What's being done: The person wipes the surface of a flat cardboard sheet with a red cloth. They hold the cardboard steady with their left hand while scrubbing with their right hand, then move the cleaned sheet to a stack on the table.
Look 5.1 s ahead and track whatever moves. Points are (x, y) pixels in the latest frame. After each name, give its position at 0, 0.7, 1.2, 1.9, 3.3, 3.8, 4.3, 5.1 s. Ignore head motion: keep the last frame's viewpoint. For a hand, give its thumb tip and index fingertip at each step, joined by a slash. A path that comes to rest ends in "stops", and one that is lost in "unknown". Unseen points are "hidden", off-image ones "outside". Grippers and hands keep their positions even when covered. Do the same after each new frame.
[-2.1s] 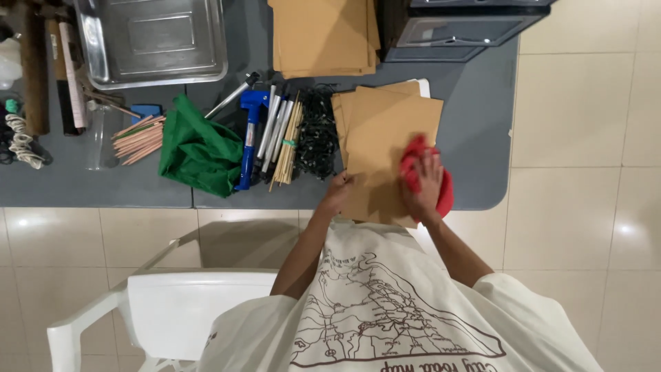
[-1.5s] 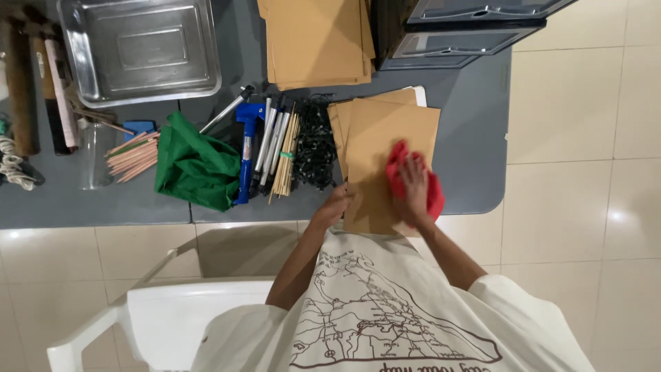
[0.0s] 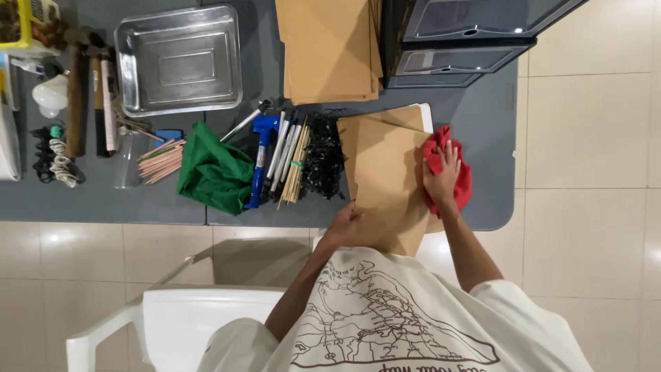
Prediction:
red cloth: (446, 170) (446, 178) (446, 182) (446, 180) (427, 189) (417, 220) (406, 209) (412, 208)
brown cardboard sheet: (393, 186) (316, 108) (345, 57) (344, 72) stops
brown cardboard sheet: (398, 116) (398, 116) (398, 116) (401, 161) (408, 174) (412, 178) (413, 183) (419, 191)
left hand: (362, 217)/(363, 211) (287, 155)/(288, 141) (321, 86)/(321, 76) (374, 207)/(370, 201) (364, 214)/(366, 200) (366, 213)/(366, 200) (365, 217)/(368, 200) (362, 222)/(370, 206)
right hand: (423, 160)/(438, 144) (419, 167)/(439, 151) (420, 172)/(441, 156) (420, 169)/(439, 152) (404, 195)/(409, 172) (399, 234)/(389, 212) (382, 222)/(376, 195) (392, 228)/(379, 200)

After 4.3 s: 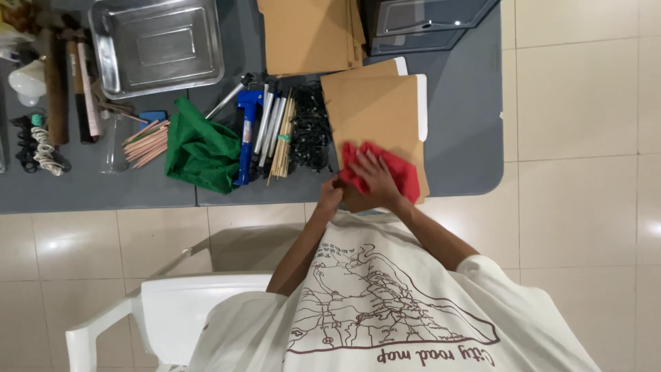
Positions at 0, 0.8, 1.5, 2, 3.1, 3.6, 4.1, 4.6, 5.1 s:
red cloth: (382, 173) (388, 171) (373, 152) (429, 144) (436, 164) (406, 158) (390, 173) (404, 110) (426, 118)
brown cardboard sheet: (382, 139) (388, 146) (391, 157) (384, 156) (379, 139) (385, 138) (387, 137) (393, 146) (397, 150)
left hand: (344, 187)/(347, 170) (342, 192)/(348, 175) (344, 193)/(348, 182) (343, 193)/(344, 185) (342, 161)/(344, 150) (349, 163)/(345, 150) (347, 161)/(353, 157) (355, 177)/(359, 160) (357, 183)/(363, 166)
right hand: (360, 188)/(351, 161) (370, 194)/(355, 166) (355, 174)/(342, 152) (406, 152)/(411, 125) (433, 150)/(439, 139) (381, 177)/(383, 141) (368, 195)/(359, 162) (379, 119)/(387, 85) (401, 124)/(411, 94)

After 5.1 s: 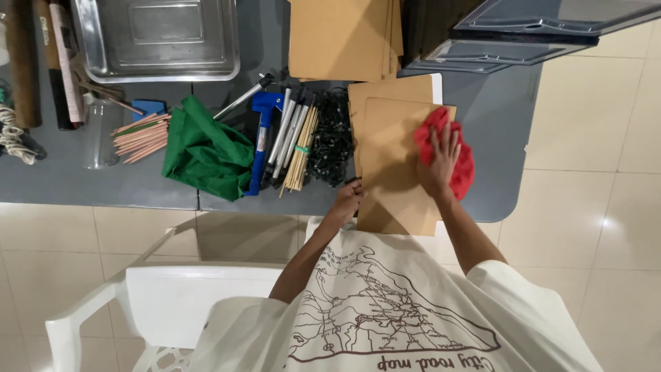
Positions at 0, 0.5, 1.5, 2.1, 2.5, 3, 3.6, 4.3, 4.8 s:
red cloth: (445, 151) (385, 140) (429, 170) (427, 173) (428, 177) (423, 174) (417, 204) (391, 205) (397, 194)
brown cardboard sheet: (404, 167) (405, 169) (345, 130) (324, 14) (335, 7) (333, 45) stops
brown cardboard sheet: (393, 88) (393, 88) (393, 88) (393, 88) (393, 88) (383, 148) (385, 157) (410, 161) (402, 154)
left hand: (363, 201)/(370, 184) (363, 198)/(366, 181) (307, 176)/(308, 172) (291, 54)/(290, 34) (296, 40)/(285, 4) (350, 187)/(344, 175) (351, 188)/(342, 183) (354, 186)/(357, 175) (353, 194)/(358, 178)
right hand: (418, 152)/(433, 125) (363, 156)/(352, 126) (405, 170)/(416, 143) (400, 166)/(414, 146) (400, 169)/(417, 149) (399, 167)/(412, 146) (400, 203)/(409, 182) (364, 215)/(363, 190) (363, 211)/(372, 175)

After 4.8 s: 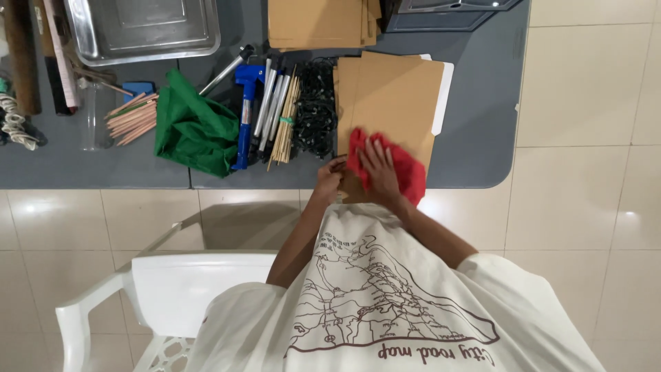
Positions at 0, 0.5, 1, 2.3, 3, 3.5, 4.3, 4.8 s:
red cloth: (387, 166) (435, 108) (397, 137) (403, 162) (451, 186) (408, 183) (375, 174) (411, 120)
brown cardboard sheet: (393, 126) (387, 122) (386, 115) (423, 129) (421, 148) (393, 139) (365, 125) (360, 124)
left hand: (345, 173)/(350, 157) (347, 172)/(348, 160) (345, 174)/(348, 161) (363, 155)/(367, 144) (351, 139)/(343, 137) (343, 160)/(352, 156) (338, 149)/(352, 152) (352, 162)/(353, 152)
right hand: (353, 187)/(360, 148) (408, 108)/(427, 74) (369, 161)/(360, 128) (394, 142)/(398, 127) (444, 169)/(451, 150) (388, 176)/(383, 153) (352, 196)/(341, 170) (389, 116)/(398, 91)

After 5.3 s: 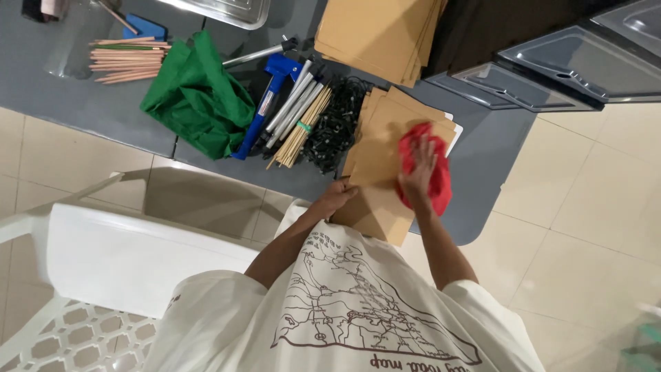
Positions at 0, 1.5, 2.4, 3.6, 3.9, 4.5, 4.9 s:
red cloth: (424, 168) (414, 200) (414, 195) (401, 203) (391, 226) (364, 214) (412, 213)
brown cardboard sheet: (393, 165) (391, 160) outside (375, 51) stops
brown cardboard sheet: (411, 139) (411, 139) (411, 139) (412, 171) (408, 178) (408, 181) (398, 180)
left hand: (358, 190)/(362, 184) (342, 189)/(341, 189) (355, 8)/(347, 13) (343, 197)/(335, 174) (343, 187)/(337, 181) (335, 181)/(343, 178) (335, 191)/(339, 178)
right hand: (403, 160)/(413, 139) (411, 187)/(427, 175) (399, 177)/(420, 166) (373, 198)/(391, 176) (361, 236)/(368, 209) (332, 224)/(345, 194) (389, 205)/(408, 183)

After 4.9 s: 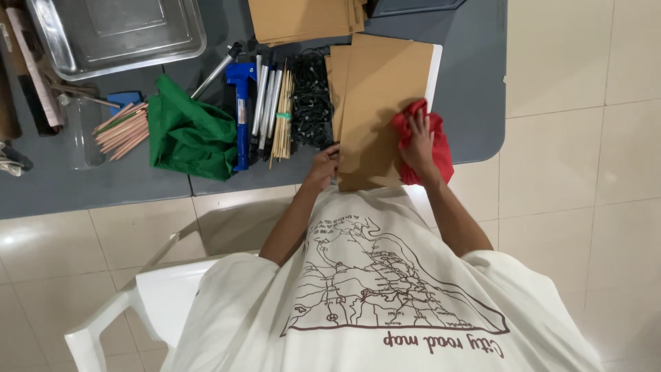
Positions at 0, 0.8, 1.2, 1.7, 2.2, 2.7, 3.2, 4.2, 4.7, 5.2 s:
red cloth: (423, 142) (421, 113) (405, 91) (407, 149) (471, 113) (466, 142) (468, 138) (369, 155) (395, 136) (390, 123)
brown cardboard sheet: (384, 112) (387, 125) (389, 125) (390, 117) (435, 105) (417, 110) (393, 107) stops
left hand: (342, 158)/(341, 144) (339, 159)/(343, 148) (339, 160)/(341, 149) (342, 159)/(344, 144) (429, 167)/(437, 144) (366, 120)/(351, 106) (356, 135)/(359, 129) (347, 118)/(356, 121) (347, 139)/(351, 126) (349, 137)/(354, 129)
right hand: (398, 145)/(405, 114) (394, 98)/(410, 74) (376, 112)/(357, 79) (386, 150)/(390, 120) (463, 111)/(450, 109) (458, 131)/(464, 122) (485, 116)/(493, 109) (359, 171)/(352, 150) (386, 140)/(389, 111) (393, 105)/(397, 85)

